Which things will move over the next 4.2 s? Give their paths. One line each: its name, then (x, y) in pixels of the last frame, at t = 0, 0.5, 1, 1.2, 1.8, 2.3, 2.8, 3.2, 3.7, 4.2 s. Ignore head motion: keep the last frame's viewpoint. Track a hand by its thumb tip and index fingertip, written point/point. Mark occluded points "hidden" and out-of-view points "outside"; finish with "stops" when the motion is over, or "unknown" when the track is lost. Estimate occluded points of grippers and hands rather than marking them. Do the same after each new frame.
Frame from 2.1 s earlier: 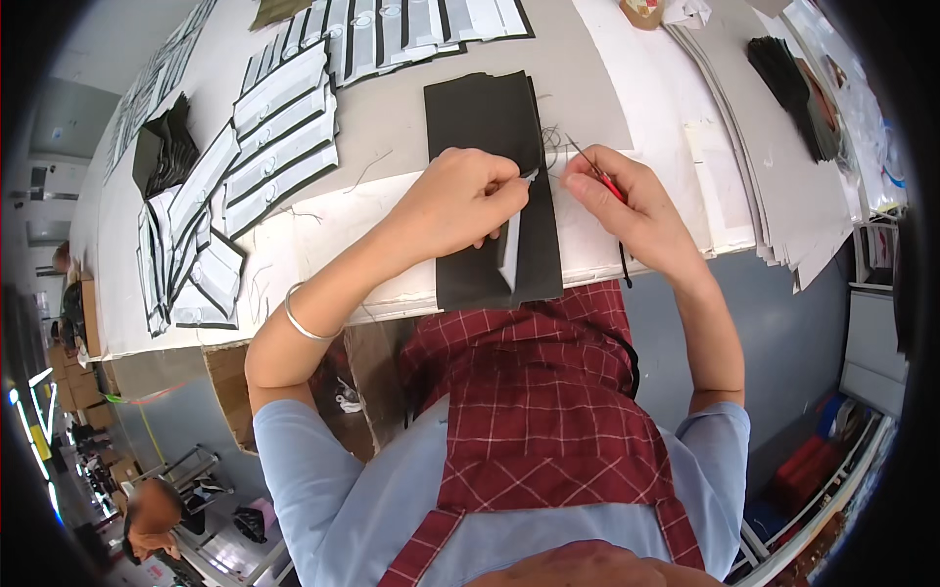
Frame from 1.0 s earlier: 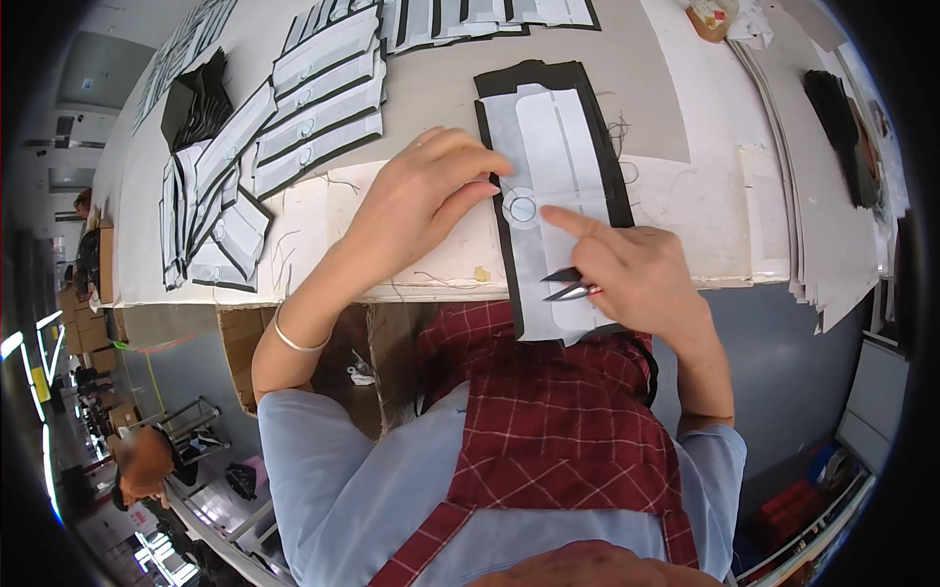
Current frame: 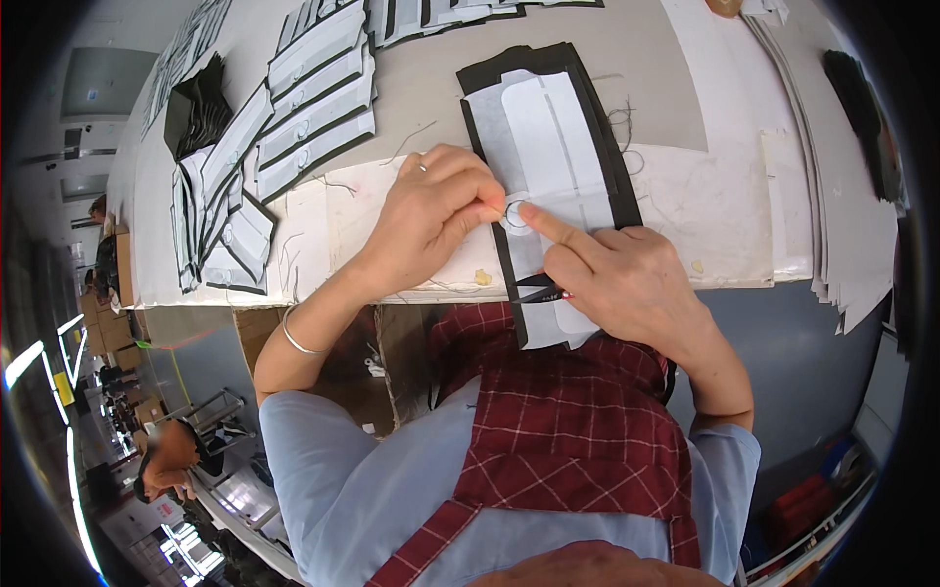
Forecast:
red-handled thread snips: (554, 289) (551, 289) (549, 291) (549, 290) (552, 292) (552, 291) (552, 291) (554, 295) (561, 204) (554, 199)
left hand: (494, 214)/(486, 204) (512, 191)/(506, 185) (490, 180)/(491, 173) (484, 200)/(495, 186) (492, 205)/(494, 195) (492, 201)/(488, 192) (495, 200)/(493, 192) (494, 202)/(493, 196) (508, 242)/(489, 177) (513, 244)/(494, 171)
right hand: (570, 268)/(585, 270) (567, 267)/(583, 270) (568, 269)/(582, 271) (568, 269)/(580, 269) (570, 272)/(583, 272) (570, 270)/(583, 270) (568, 274)/(583, 269) (571, 275)/(583, 271) (551, 222)/(578, 201) (545, 213)/(573, 199)

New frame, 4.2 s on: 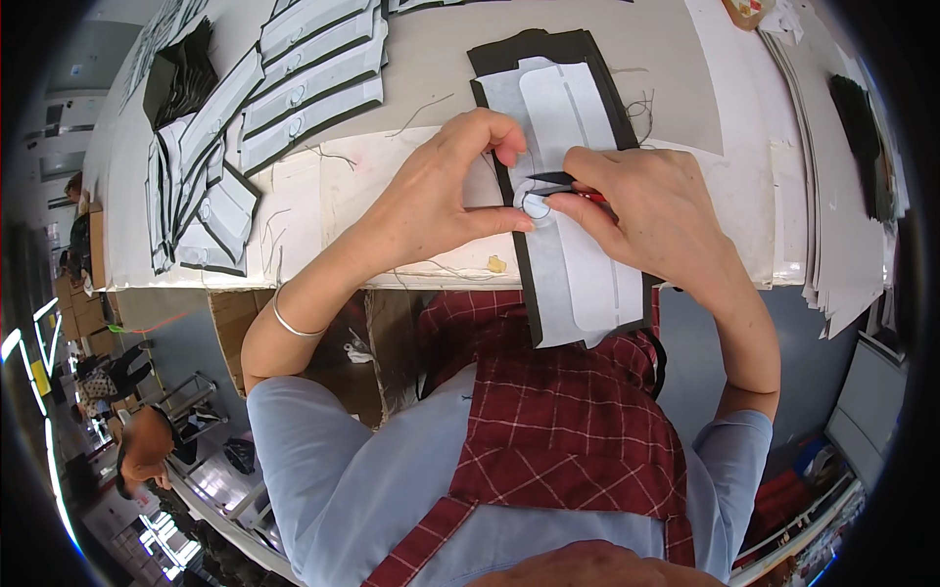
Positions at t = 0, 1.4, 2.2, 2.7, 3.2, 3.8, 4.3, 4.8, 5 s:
red-handled thread snips: (571, 186) (581, 245) (580, 242) (595, 205) (565, 178) (569, 176) (654, 149) (664, 166) (673, 165)
black fabric panel with white lining: (564, 203) (568, 198) (566, 199) (566, 200) (566, 200) (566, 200) (566, 200) (569, 197) (541, 201)
left hand: (524, 230)/(511, 152) (466, 191)/(453, 177) (484, 188)/(484, 173) (499, 174)/(491, 167) (508, 172)/(500, 168) (510, 166)/(506, 162) (339, 344)/(360, 300) (528, 101)/(506, 68) (508, 84)/(480, 65)
right hand: (562, 201)/(591, 188) (566, 266)/(599, 240) (565, 266)/(604, 240) (578, 229)/(615, 209) (552, 193)/(589, 186) (554, 188)/(592, 186) (650, 162)/(663, 179) (667, 171)/(650, 198) (676, 165)/(659, 201)

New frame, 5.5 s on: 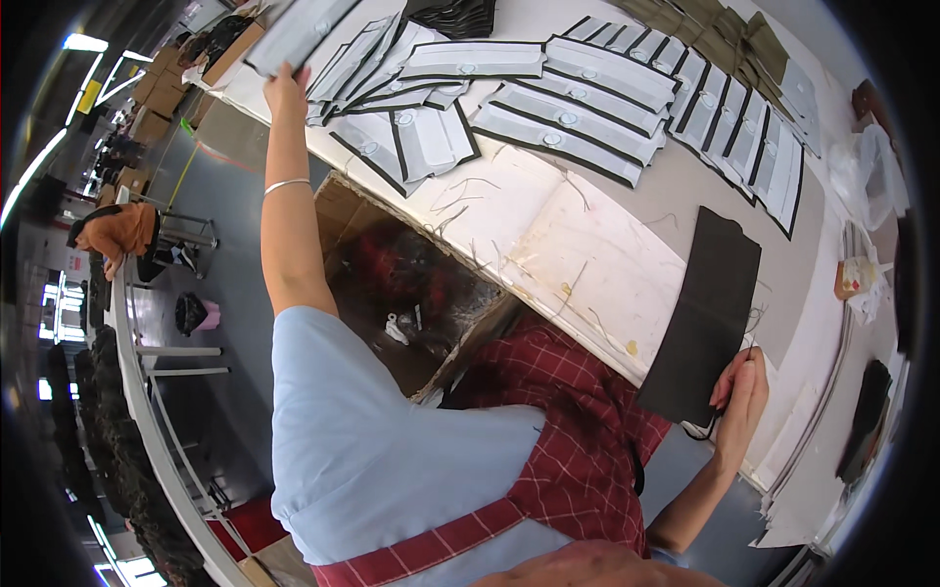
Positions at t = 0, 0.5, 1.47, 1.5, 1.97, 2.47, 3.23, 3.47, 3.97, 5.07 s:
red-handled thread snips: (750, 352) (735, 372) (759, 380) (759, 381) (757, 380) (735, 347) (715, 420) (652, 448) (672, 455) (730, 384)
black fabric panel with white lining: (705, 316) (705, 316) (705, 316) (705, 316) (705, 316) (705, 316) (705, 316) (696, 316) (685, 318) (727, 178)
left hand: (287, 63)/(285, 69) (584, 103)/(595, 81) (724, 322)/(727, 320) (724, 322)/(726, 320) (727, 324)/(724, 318) (731, 316)/(722, 309) (747, 298)/(724, 300) (725, 351)/(685, 345) (711, 356)/(666, 351) (704, 115)/(741, 139)
right hand: (754, 354)/(728, 375) (739, 368)/(719, 376) (749, 379)/(745, 381) (749, 378)/(744, 381) (747, 377)/(743, 383) (729, 351)/(739, 364) (691, 408)/(717, 387) (631, 439)/(696, 393) (655, 446)/(678, 400) (716, 361)/(725, 377)

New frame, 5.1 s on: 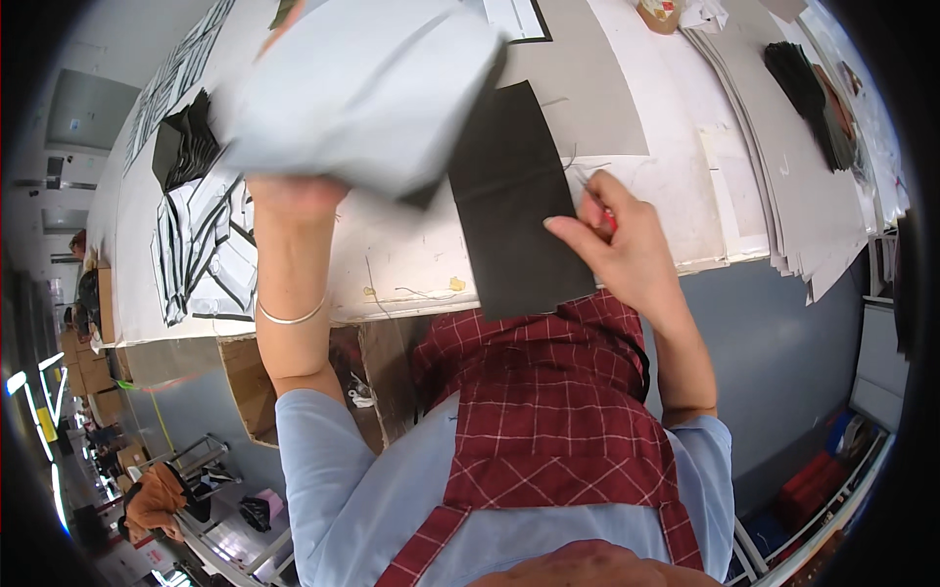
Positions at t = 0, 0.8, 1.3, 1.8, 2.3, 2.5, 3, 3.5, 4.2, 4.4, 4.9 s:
red-handled thread snips: (605, 216) (508, 286) (504, 289) (505, 289) (504, 288) (505, 288) (504, 288) (505, 288) (509, 288) stops
black fabric panel with white lining: (360, 95) (499, 204) (494, 207) (496, 208) stops
left hand: (274, 97)/(327, 61) (448, 213)/(449, 203) (437, 217)/(433, 209) (449, 214)/(448, 208) (454, 212)/(449, 203) (452, 207)/(446, 200) (456, 211)/(450, 205) (456, 209)/(451, 201) (459, 204)/(449, 204) (430, 186)/(429, 194) (454, 242)/(447, 213)
right hand: (566, 213)/(595, 214) (521, 287)/(526, 263) (520, 282)/(527, 266) (519, 284)/(528, 267) (520, 284)/(528, 264) (526, 280)/(532, 267) (519, 286)/(526, 264) (517, 285)/(528, 266) (522, 284)/(531, 267) (527, 278)/(537, 268) (523, 286)/(534, 267)

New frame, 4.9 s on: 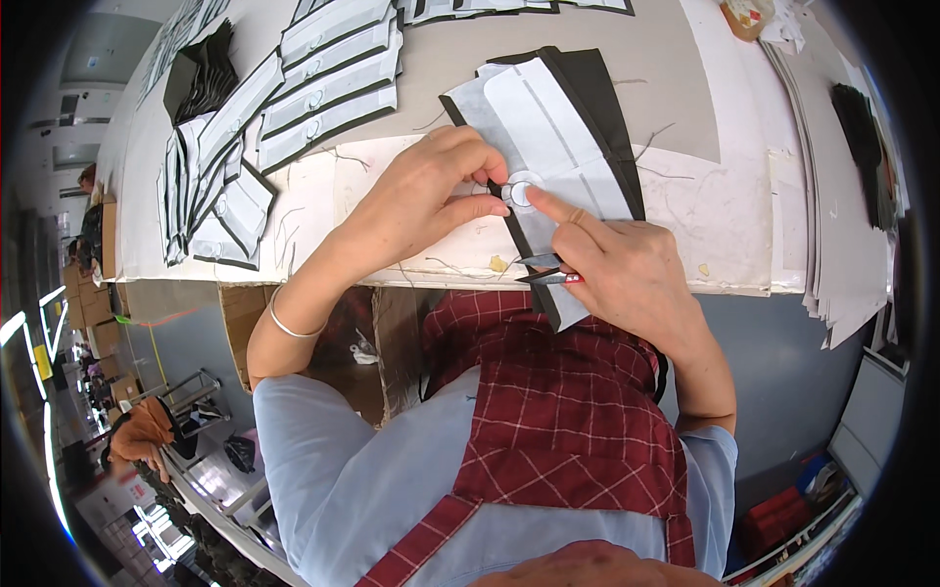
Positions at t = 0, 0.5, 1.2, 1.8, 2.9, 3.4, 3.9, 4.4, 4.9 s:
red-handled thread snips: (554, 271) (556, 267) (554, 166) (550, 166) (644, 160) (621, 182) (724, 198) (716, 193) (653, 192)
black fabric panel with white lining: (551, 181) (554, 181) (566, 186) (568, 185) (565, 158) (250, 216) stops
left hand: (496, 212)/(494, 178) (495, 191)/(487, 179) (497, 171)/(494, 161) (503, 168)/(497, 159) (429, 88)/(419, 81) (200, 194)/(188, 189) (584, 119)/(600, 110) (610, 182)/(620, 165) (614, 160)/(606, 161)
right hand: (564, 272)/(583, 256) (563, 271)/(580, 253) (543, 184)/(579, 171) (534, 180)/(568, 172) (641, 168)/(643, 189) (610, 198)/(617, 193) (703, 195)/(708, 202) (701, 197)/(706, 199) (646, 207)/(673, 204)

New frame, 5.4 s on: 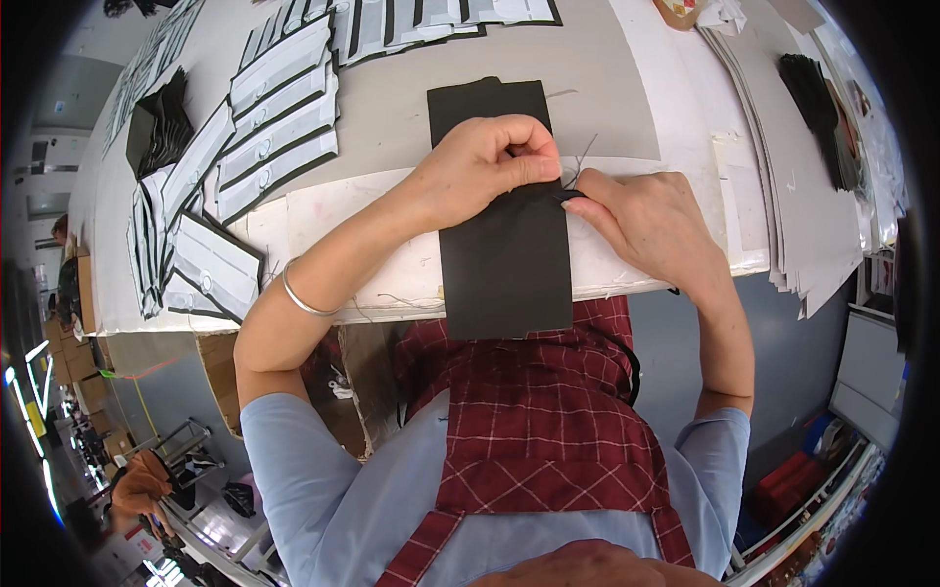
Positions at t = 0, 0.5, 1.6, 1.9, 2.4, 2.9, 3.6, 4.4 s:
red-handled thread snips: (574, 194) (629, 331) (548, 280) (536, 284) (520, 278) (522, 277) (540, 284) (539, 284)
black fabric panel with white lining: (502, 216) (529, 228) (533, 208) (528, 208) (528, 199) (525, 204) stops
left hand: (556, 167)/(546, 171) (589, 179)/(584, 184) (460, 204)/(462, 185) (475, 197)/(466, 189) (470, 194)/(473, 186) (470, 204)/(464, 204) (484, 202)/(485, 192) (487, 200)/(481, 190)
right hand: (569, 208)/(601, 204) (587, 326)/(604, 322) (560, 275)/(525, 234) (553, 269)/(518, 231) (541, 261)/(514, 234) (542, 259)/(516, 232) (553, 275)/(522, 233) (550, 277)/(520, 233)

